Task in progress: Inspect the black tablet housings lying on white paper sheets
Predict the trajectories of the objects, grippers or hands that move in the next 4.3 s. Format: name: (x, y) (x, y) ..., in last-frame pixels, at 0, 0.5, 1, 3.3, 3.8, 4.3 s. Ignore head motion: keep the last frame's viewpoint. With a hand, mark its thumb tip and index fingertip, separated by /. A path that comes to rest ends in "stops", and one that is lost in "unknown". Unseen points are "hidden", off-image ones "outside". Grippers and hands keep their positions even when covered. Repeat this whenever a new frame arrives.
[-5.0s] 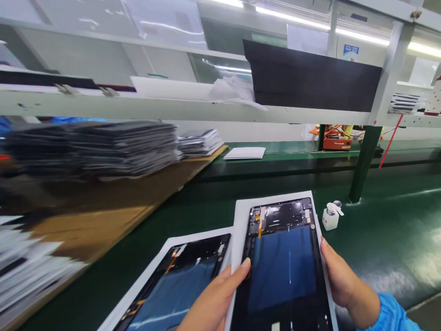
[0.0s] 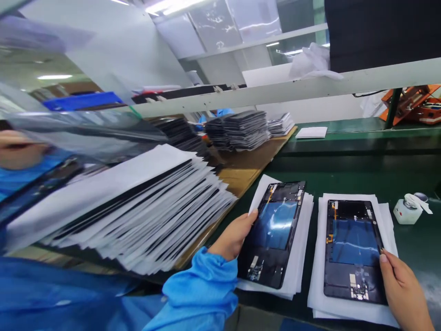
black tablet housing: (354, 250) (352, 242) (354, 239) hidden hidden (374, 248)
black tablet housing: hidden hidden hidden (289, 250) (309, 256) (331, 263)
white paper sheet: hidden hidden hidden (357, 276) (355, 276) (361, 266)
white paper sheet: (322, 253) (322, 253) (336, 214) hidden hidden hidden
right hand: (382, 260)/(379, 255) (383, 252)/(375, 245) (389, 233)/(386, 226) (388, 266)/(379, 263) (385, 264)/(373, 261) (370, 254)/(368, 250)

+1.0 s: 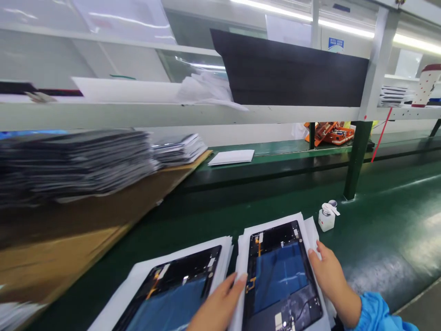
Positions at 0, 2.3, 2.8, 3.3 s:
black tablet housing: (281, 278) hidden hidden (298, 277)
white paper sheet: hidden (283, 325) (281, 327) (285, 309)
left hand: (241, 274)/(237, 274) outside unknown
right hand: (312, 252)/(312, 245) (310, 291)/(307, 291) (308, 290)/(301, 293) (290, 289)/(296, 282)

